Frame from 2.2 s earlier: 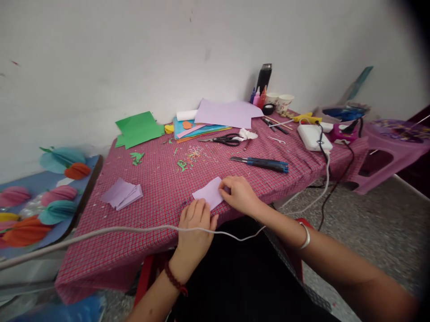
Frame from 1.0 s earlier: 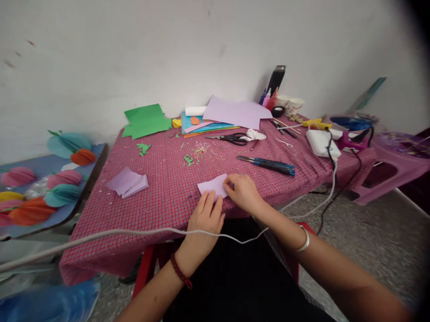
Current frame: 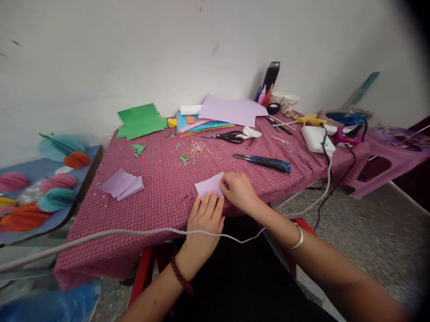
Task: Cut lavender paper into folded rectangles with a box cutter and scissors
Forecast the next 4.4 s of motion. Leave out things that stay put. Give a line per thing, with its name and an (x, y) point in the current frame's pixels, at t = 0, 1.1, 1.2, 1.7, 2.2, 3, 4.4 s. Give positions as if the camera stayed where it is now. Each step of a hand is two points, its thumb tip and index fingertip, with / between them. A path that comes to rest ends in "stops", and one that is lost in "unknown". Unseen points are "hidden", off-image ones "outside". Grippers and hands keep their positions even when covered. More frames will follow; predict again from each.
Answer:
blue and black box cutter: (266, 163) (262, 159) (262, 160) (264, 176) (263, 180) (260, 185) (253, 187)
small lavender paper piece: (210, 186) (223, 185) (223, 183) (224, 183) (220, 184) (222, 184) (216, 190)
left hand: (221, 215)/(223, 199) (222, 184)/(226, 182) (224, 184)/(227, 181) (226, 184)/(220, 182) (218, 183)/(221, 177) (220, 185)/(225, 178) (221, 179)/(223, 168)
right hand: (224, 184)/(223, 187) (263, 164)/(263, 156) (269, 165)/(267, 157) (277, 179)/(268, 171) (274, 182)/(265, 174) (269, 186)/(259, 180) (262, 190)/(250, 183)

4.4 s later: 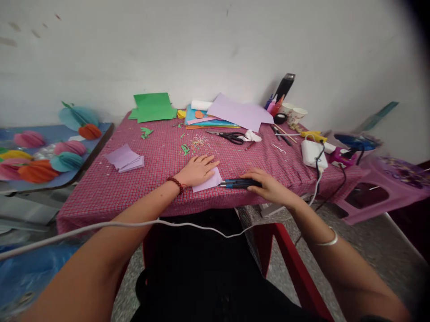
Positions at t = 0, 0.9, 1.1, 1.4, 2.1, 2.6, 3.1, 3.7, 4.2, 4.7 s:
blue and black box cutter: (241, 183) (232, 188) (231, 191) (225, 191) (262, 164) (264, 167) stops
small lavender paper piece: hidden hidden hidden hidden hidden (204, 175) (201, 176) (219, 198) (214, 196) (216, 203)
left hand: (215, 172)/(219, 163) (215, 172)/(220, 163) (215, 172)/(220, 163) (215, 172)/(220, 163) (202, 156)/(206, 160) (192, 172)/(196, 169) (190, 173)/(193, 169) (215, 190)/(216, 190) (212, 190)/(206, 174) (210, 190)/(202, 197)
right hand: (248, 187)/(239, 179) (240, 193)/(232, 184) (240, 195)/(232, 186) (233, 195)/(225, 187) (266, 172)/(266, 163) (217, 177)/(211, 174) (215, 175)/(204, 171) (229, 184)/(217, 178) (222, 193)/(206, 189) (225, 196)/(212, 190)

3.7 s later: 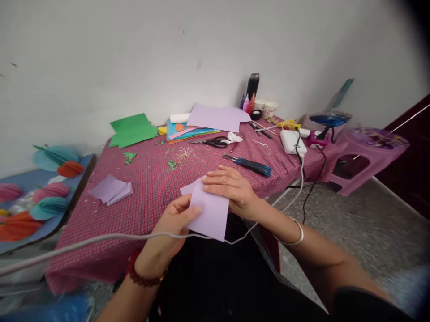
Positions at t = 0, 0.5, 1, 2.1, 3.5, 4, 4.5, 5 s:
small lavender paper piece: (188, 190) (188, 190) (188, 190) (188, 190) (202, 190) (218, 178) (218, 203) (214, 213)
small lavender paper piece: (209, 211) (205, 210) (207, 217) (53, 185) (106, 187) stops
left hand: (202, 206)/(206, 204) (200, 205)/(192, 190) (199, 206)/(193, 214) (50, 183)/(50, 184) (192, 197)/(189, 174) (199, 184)/(191, 173) (204, 194)/(200, 193) (188, 187)/(198, 193)
right hand: (216, 194)/(202, 192) (212, 205)/(195, 205) (213, 208)/(201, 205) (217, 179)/(217, 185) (211, 199)/(203, 178) (219, 176)/(215, 157) (213, 207)/(198, 193) (218, 199)/(203, 198)

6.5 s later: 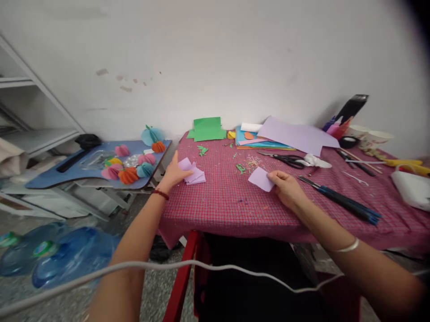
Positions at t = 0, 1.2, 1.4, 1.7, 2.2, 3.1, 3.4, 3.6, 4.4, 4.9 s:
small lavender paper piece: (261, 179) (288, 213) (284, 210) (273, 190) (270, 191) hidden hidden hidden hidden hidden
stack of folded lavender papers: (190, 172) (283, 209) (279, 206) (273, 190) (270, 191) (267, 194) (276, 199) (277, 199) (282, 196) (284, 194)
small stack of folded lavender papers: hidden (215, 175) (215, 175) (215, 175) (195, 175) stops
left hand: (189, 172)/(179, 153) (270, 215)/(285, 215) (268, 212)/(281, 209) (216, 180)/(220, 173) (193, 176)/(190, 169) (262, 196)/(260, 182) (275, 205)/(270, 177) (274, 197)/(268, 176) (271, 216)/(291, 202) (271, 202)/(269, 202)
right hand: (266, 175)/(269, 180) (296, 201)/(287, 202) (291, 198)/(277, 198) (280, 192)/(278, 188) (278, 192)/(274, 188) (277, 190)/(273, 189) (286, 190)/(280, 195) (283, 194)/(283, 199) (281, 191)/(285, 193) (294, 192)/(289, 194)

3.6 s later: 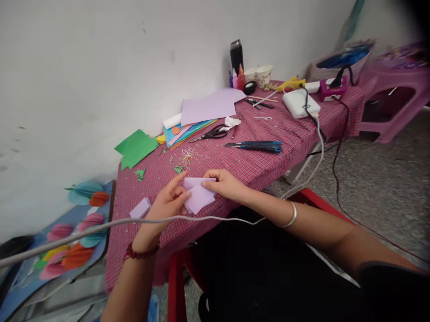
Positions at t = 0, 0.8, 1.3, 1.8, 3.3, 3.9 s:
left hand: (193, 195)/(189, 173) (200, 212)/(199, 194) (188, 204)/(188, 204) (180, 201)/(175, 197) (194, 181)/(195, 180) (142, 213)/(145, 199)
right hand: (202, 184)/(206, 187) (206, 178)/(208, 178) (207, 178)/(206, 180) (209, 181)/(202, 181) (199, 188)/(194, 185) (201, 187)/(199, 185)

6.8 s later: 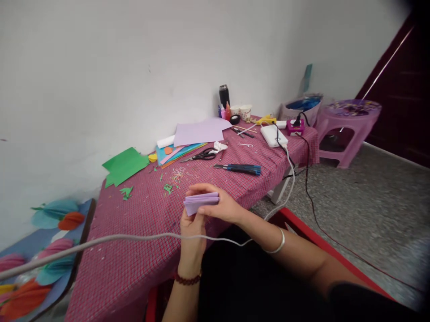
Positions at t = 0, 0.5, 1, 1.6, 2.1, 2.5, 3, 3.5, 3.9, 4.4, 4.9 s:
stack of folded lavender papers: (202, 202) (200, 221) (198, 229) (195, 238) (188, 232) (192, 239) (193, 260) (198, 234) (202, 233) stops
left hand: (204, 207)/(198, 199) (175, 218)/(184, 203) (190, 214)/(187, 205) (188, 221)/(190, 217) (176, 235)/(175, 218) (192, 247)/(186, 233) (192, 246)/(193, 240) (198, 234)/(197, 231) (201, 233)/(198, 230) (199, 233)/(198, 228) (199, 232)/(198, 226)
right hand: (198, 214)/(191, 191) (198, 224)/(186, 221) (203, 230)/(188, 224) (203, 241)/(189, 232) (202, 233)/(200, 235) (197, 247)/(196, 244) (206, 254)/(205, 242) (201, 232)/(203, 218) (201, 231)/(208, 234) (204, 233)/(204, 225) (200, 235)/(208, 236)

